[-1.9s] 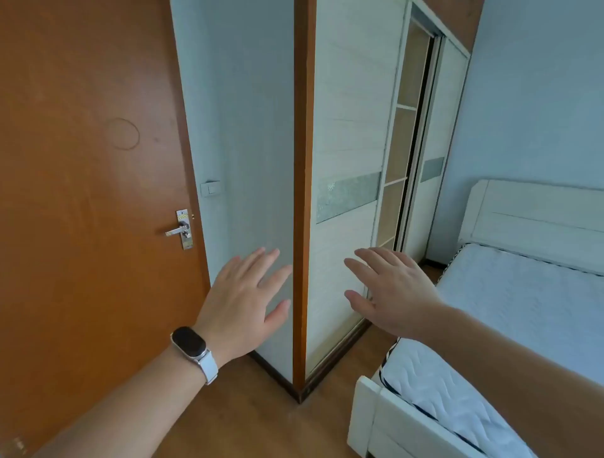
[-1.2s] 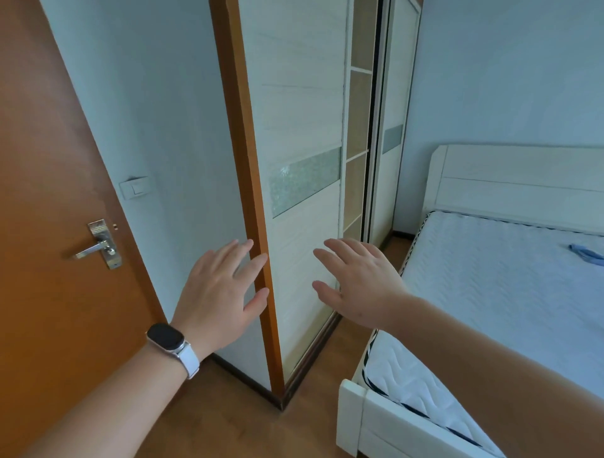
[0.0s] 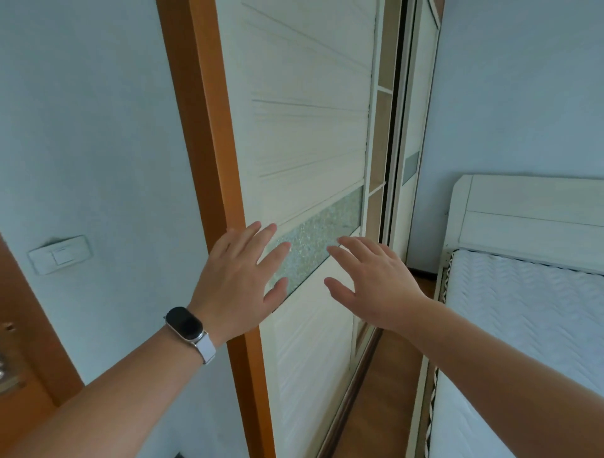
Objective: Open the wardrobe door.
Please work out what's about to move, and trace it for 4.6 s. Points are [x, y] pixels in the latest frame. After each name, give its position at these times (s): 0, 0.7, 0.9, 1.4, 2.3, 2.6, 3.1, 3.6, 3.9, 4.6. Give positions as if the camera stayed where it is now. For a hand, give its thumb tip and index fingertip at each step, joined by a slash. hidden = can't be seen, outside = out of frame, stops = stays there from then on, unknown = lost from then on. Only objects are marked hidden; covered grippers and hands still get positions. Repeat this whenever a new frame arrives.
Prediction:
white sliding wardrobe door: [311, 198] [311, 198] [311, 198] [279, 189] [296, 187] [309, 183] [333, 178] [344, 178] [347, 176] [360, 174]
left hand: [282, 279]/[277, 249] [273, 224]/[269, 199] [273, 210]/[268, 189] [254, 218]/[248, 194] [287, 208]/[284, 183] [301, 199]/[304, 178] [314, 188]/[315, 168] [326, 181]/[326, 164] [332, 178]/[331, 165] [351, 172]/[352, 160]
right hand: [327, 278]/[331, 248] [282, 225]/[286, 201] [274, 210]/[275, 187] [269, 206]/[267, 178] [296, 194]/[296, 169] [309, 188]/[308, 165] [320, 184]/[320, 163] [328, 176]/[327, 162] [336, 172]/[335, 160] [353, 166]/[352, 155]

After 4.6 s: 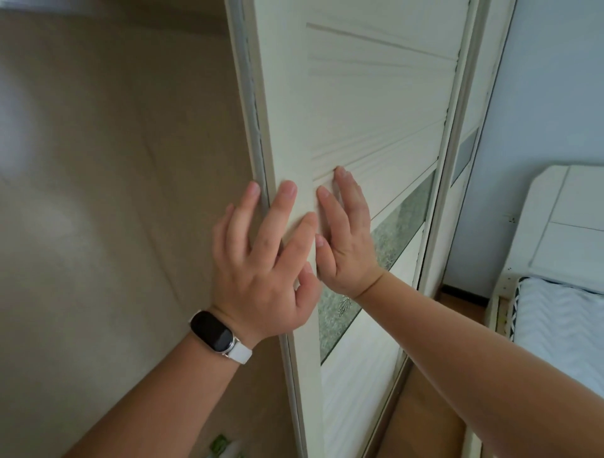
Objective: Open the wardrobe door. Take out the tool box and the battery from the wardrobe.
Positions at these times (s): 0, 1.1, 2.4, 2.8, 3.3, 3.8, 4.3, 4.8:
white sliding wardrobe door: [373, 184] [401, 168] [401, 422] stops
green battery pack: [226, 449] [226, 449] [226, 449] [226, 449] [226, 449] [226, 449] [226, 449] outside
left hand: [303, 248]/[308, 208] [346, 213]/[347, 184] [165, 428]/[164, 384] outside/[139, 431] outside outside outside outside
right hand: [318, 219]/[321, 182] [357, 193]/[358, 163] [210, 404]/[221, 356] [182, 433]/[190, 398] outside/[207, 440] outside outside outside

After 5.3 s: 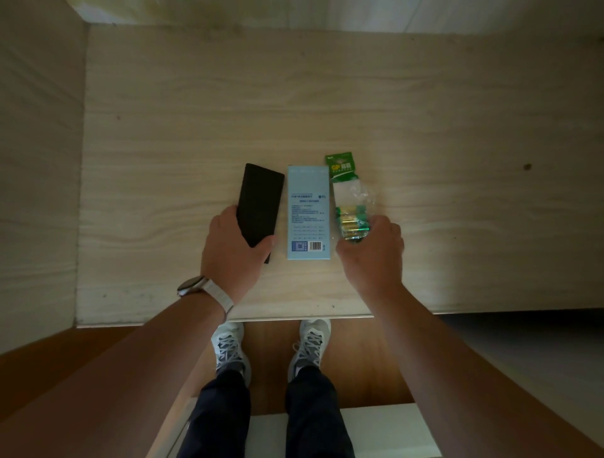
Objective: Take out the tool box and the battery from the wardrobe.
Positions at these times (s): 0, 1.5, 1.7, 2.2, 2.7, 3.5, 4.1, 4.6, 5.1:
black screwdriver tool box: [260, 210] [259, 220] [262, 222] [266, 220] [263, 223] [265, 221] [257, 214] [224, 179] hidden
light blue flat packet: [309, 212] [309, 212] [309, 212] [309, 212] [322, 208] [345, 201] [346, 194] [462, 153] hidden
green battery pack: [349, 201] [331, 196] [325, 196] [335, 201] [333, 195] [331, 184] [327, 176] [429, 96] hidden
left hand: [273, 236]/[245, 214] [258, 236]/[243, 217] [262, 237]/[246, 219] [269, 234]/[252, 216] [264, 237]/[248, 219] [265, 235]/[250, 217] [253, 232]/[237, 211] [204, 241]/[152, 183] unknown
right hand: [347, 239]/[368, 222] [325, 232]/[335, 218] [318, 229]/[330, 215] [320, 242]/[337, 231] [308, 238]/[347, 224] [330, 232]/[346, 213] [323, 232]/[344, 213] [426, 275]/[443, 202] unknown

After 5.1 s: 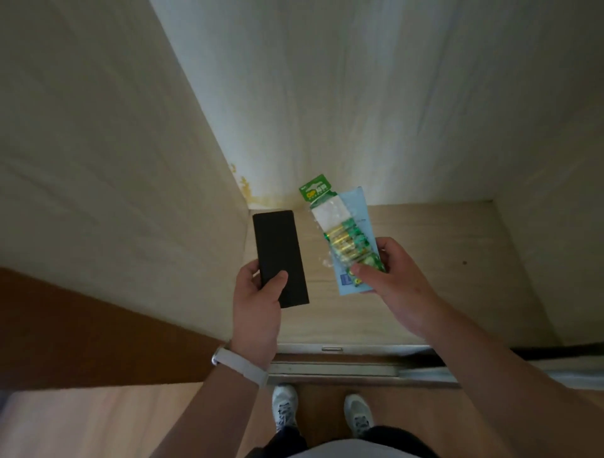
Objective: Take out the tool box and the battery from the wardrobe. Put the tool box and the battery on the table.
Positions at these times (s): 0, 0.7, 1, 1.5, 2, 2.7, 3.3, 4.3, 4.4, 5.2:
black screwdriver tool box: [280, 259] [118, 429] outside outside hidden hidden hidden hidden hidden hidden
light blue flat packet: [354, 241] [190, 363] outside outside hidden hidden hidden hidden hidden hidden
green battery pack: [340, 229] [163, 329] outside outside outside hidden hidden hidden hidden hidden
left hand: [282, 273]/[271, 261] outside/[101, 437] outside outside unknown
right hand: [350, 268]/[357, 249] [226, 386]/[215, 338] outside outside outside unknown

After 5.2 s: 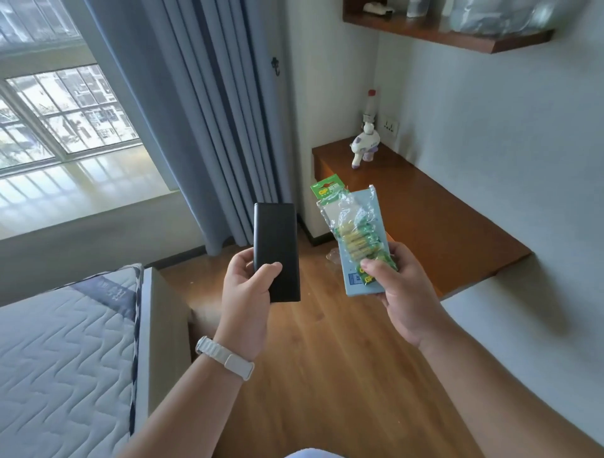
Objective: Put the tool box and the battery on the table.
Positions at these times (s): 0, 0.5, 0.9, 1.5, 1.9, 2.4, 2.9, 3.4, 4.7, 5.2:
black screwdriver tool box: [277, 252] [268, 183] [272, 151] [337, 140] [387, 124] [397, 128] [390, 146] [379, 173] [387, 174] [390, 170]
light blue flat packet: [361, 241] [321, 184] [314, 163] [374, 152] [418, 141] [417, 146] [402, 172] [401, 190] stops
green battery pack: [350, 229] [284, 146] [264, 114] [351, 96] [405, 77] [401, 73] [390, 107] [393, 131] [407, 136] [410, 146]
left hand: [279, 266]/[269, 250] [267, 191]/[264, 184] [269, 157]/[268, 151] [334, 143]/[333, 139] [383, 126]/[383, 124] [393, 129]/[394, 125] [386, 148]/[389, 144] [374, 175]/[377, 170] [383, 176]/[386, 171] [385, 171]/[388, 168]
right hand: [363, 265]/[363, 248] [314, 192]/[321, 186] [301, 169]/[318, 170] [364, 155]/[376, 159] [408, 142]/[420, 149] [408, 148]/[419, 151] [392, 176]/[401, 179] [392, 193]/[400, 198] [404, 206]/[408, 203] [409, 209]/[412, 214]

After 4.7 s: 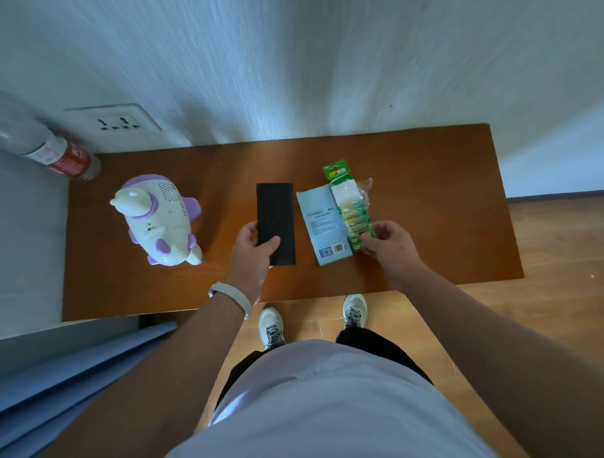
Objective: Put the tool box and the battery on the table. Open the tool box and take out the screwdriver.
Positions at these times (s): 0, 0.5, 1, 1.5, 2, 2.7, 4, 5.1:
black screwdriver tool box: [276, 224] [277, 217] [284, 205] [312, 190] [331, 216] [373, 228] [560, 233] [474, 216]
green battery pack: [350, 205] [355, 205] [354, 173] stops
left hand: [275, 233]/[266, 221] [275, 228]/[267, 216] [283, 219]/[274, 205] [319, 214]/[302, 185] [306, 182]/[321, 187] [364, 217]/[356, 192] [551, 168]/[548, 159] [427, 168]/[440, 163]
right hand: [361, 237]/[365, 232] [365, 230]/[372, 229] [344, 207]/[347, 210] [336, 190]/[327, 207] [361, 197]/[344, 218] [388, 212]/[376, 194] [593, 197]/[572, 173] [524, 234]/[505, 252]

